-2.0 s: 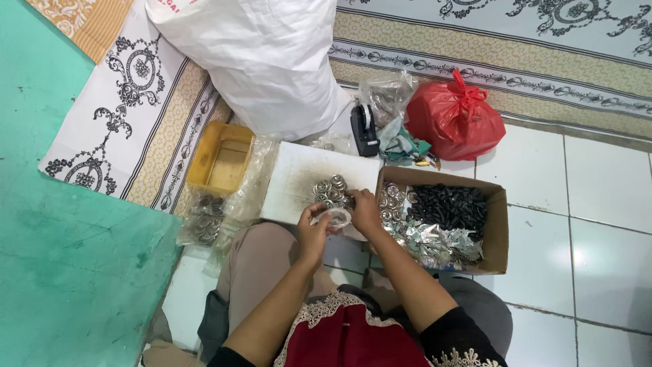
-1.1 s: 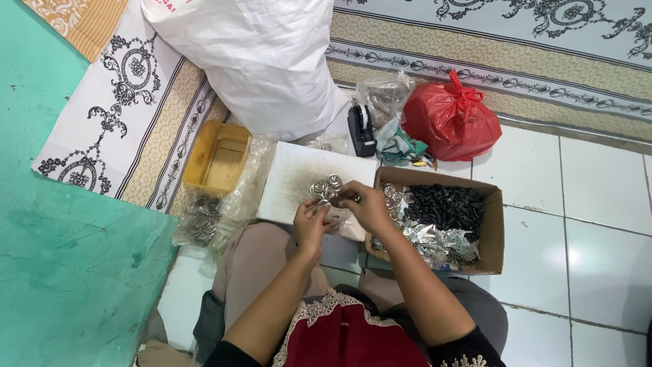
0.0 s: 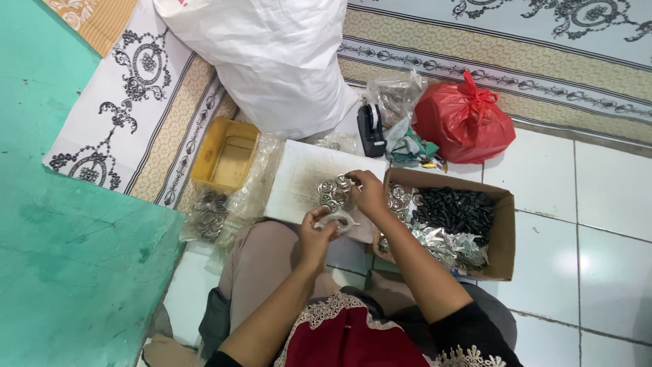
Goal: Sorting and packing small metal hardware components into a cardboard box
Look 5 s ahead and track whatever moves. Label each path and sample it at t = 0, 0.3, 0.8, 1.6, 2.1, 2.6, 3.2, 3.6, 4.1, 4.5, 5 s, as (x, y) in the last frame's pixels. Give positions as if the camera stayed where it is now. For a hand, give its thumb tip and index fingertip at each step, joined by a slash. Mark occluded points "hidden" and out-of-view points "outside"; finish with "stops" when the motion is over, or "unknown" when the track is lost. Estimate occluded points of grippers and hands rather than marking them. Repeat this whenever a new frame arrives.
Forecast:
bunch of silver metal rings: (344, 182) (337, 184) (350, 195) (339, 211) hidden hidden hidden hidden hidden hidden hidden
bunch of silver metal rings: hidden hidden hidden hidden (336, 194) (344, 199) (357, 198) (347, 215) (337, 211) hidden hidden
right hand: (354, 186)/(349, 175) (345, 193)/(331, 179) (353, 204)/(348, 189) (342, 223)/(338, 211) (342, 217)/(339, 204) (341, 209)/(347, 190) (352, 201)/(363, 194) (340, 224)/(348, 212) (340, 218)/(336, 207) (339, 195)/(338, 185) (340, 196)/(326, 191)

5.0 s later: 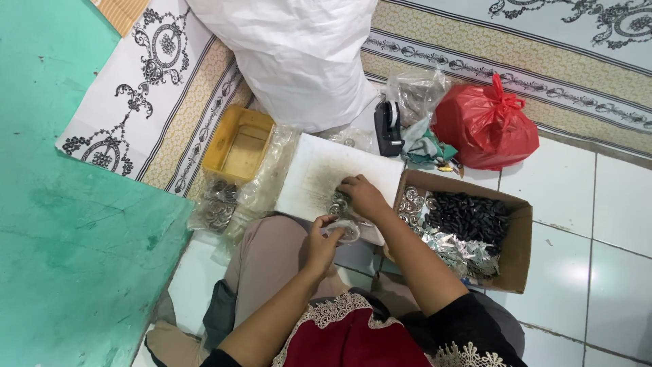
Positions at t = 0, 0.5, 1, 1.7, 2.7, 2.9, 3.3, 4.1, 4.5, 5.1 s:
small clear plastic bag: (343, 231) (345, 229) (349, 219) (349, 221) (347, 240) (348, 241) (348, 240) (347, 238) (346, 227) (346, 220)
bunch of silver metal rings: (344, 191) (357, 194) (361, 198) (352, 214) hidden hidden hidden hidden hidden hidden
bunch of silver metal rings: (337, 205) (337, 205) (337, 205) (337, 205) (336, 205) (336, 207) (344, 205) (351, 199) (371, 201) (364, 221)
left hand: (344, 230)/(335, 219) (345, 227)/(342, 217) (346, 211)/(342, 203) (346, 211)/(344, 206) (350, 244)/(342, 229) (350, 244)/(341, 229) (350, 244)/(342, 229) (346, 240)/(340, 226) (347, 230)/(337, 213) (351, 229)/(340, 206)
right hand: (354, 196)/(339, 189) (364, 196)/(359, 187) (367, 205)/(370, 193) (357, 227)/(353, 208) (334, 209)/(330, 192) (332, 217)/(326, 206) (347, 209)/(342, 197) (344, 210)/(347, 188) (358, 202)/(364, 188) (354, 217)/(359, 208)

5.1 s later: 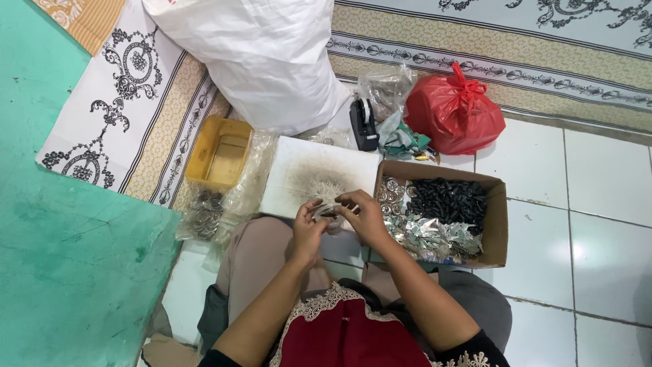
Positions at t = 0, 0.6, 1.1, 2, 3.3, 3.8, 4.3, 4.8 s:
small clear plastic bag: (327, 212) (337, 211) (338, 198) (341, 206) (339, 196) (338, 192) (337, 193) (338, 197)
left hand: (332, 219)/(320, 199) (330, 210)/(328, 206) (326, 201)/(326, 191) (325, 203)/(333, 181) (349, 183)/(332, 172) (331, 158)/(327, 153) (322, 163)/(328, 160) (332, 173)/(330, 164)
right hand: (334, 208)/(338, 199) (343, 202)/(348, 184) (353, 201)/(352, 188) (359, 216)/(365, 207) (336, 167)/(351, 160) (346, 159)/(348, 152) (346, 160)/(344, 161) (343, 177)/(344, 169)

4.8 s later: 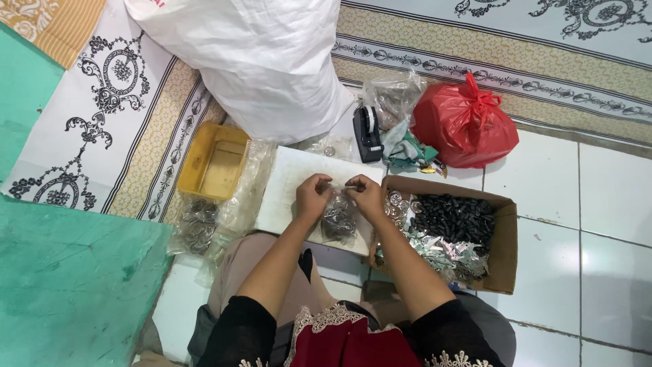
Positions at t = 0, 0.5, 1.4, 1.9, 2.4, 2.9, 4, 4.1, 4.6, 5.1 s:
left hand: (332, 190)/(331, 180) (328, 219)/(336, 204) (332, 220)/(336, 203) (332, 218)/(335, 200) (331, 217)/(335, 199) (331, 218)/(334, 200) (332, 218)/(332, 211) stops
right hand: (344, 192)/(346, 184) (348, 214)/(344, 206) (342, 207)/(344, 196) (376, 143)/(383, 129) (375, 146)/(389, 134) (378, 162)/(394, 151) (339, 206)/(346, 183) (338, 207)/(341, 184) (342, 189)/(355, 179) (332, 223)/(352, 215)

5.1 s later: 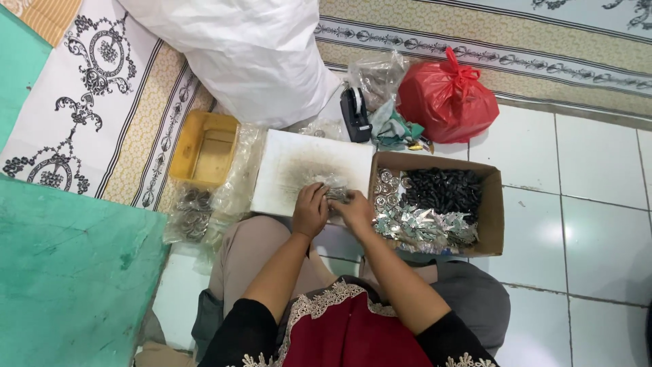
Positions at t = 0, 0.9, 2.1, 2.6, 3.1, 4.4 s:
small clear plastic bag: (335, 195) (329, 194) (219, 216) (192, 209) stops
left hand: (324, 196)/(328, 187) (311, 191)/(303, 181) (211, 204)/(208, 208) (192, 222)/(169, 231) (322, 196)/(323, 186) (389, 179)/(388, 181)
right hand: (327, 202)/(346, 195) (341, 192)/(349, 181) (236, 218)/(240, 209) (236, 218)/(240, 207) (366, 227)/(367, 218) (397, 185)/(400, 174)

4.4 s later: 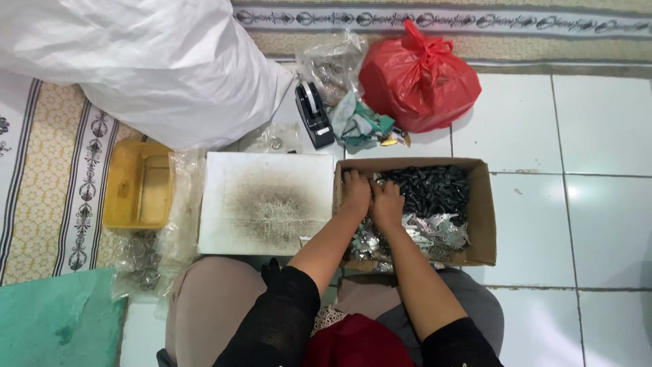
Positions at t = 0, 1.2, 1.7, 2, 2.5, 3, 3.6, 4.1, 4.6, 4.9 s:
bunch of silver metal rings: hidden (300, 237) (292, 221) (288, 213) stops
bunch of silver metal rings: hidden hidden hidden hidden hidden (364, 199) (370, 191) (374, 194) (342, 212) (299, 237)
left hand: (363, 186)/(363, 190) (291, 247)/(287, 234) (282, 227)/(274, 218) (270, 225)/(264, 208) (277, 230)/(273, 218) (358, 221)/(362, 218) (365, 197)/(359, 192) (364, 199)/(367, 197) (343, 218)/(332, 200) (299, 240)/(285, 223)
right hand: (369, 198)/(372, 184) (307, 242)/(309, 232) (299, 226)/(306, 224) (293, 218)/(298, 203) (328, 211)/(321, 198) (374, 205)/(375, 195) (366, 205)/(369, 197) (373, 203)/(371, 196) (351, 216)/(358, 200) (305, 245)/(311, 222)

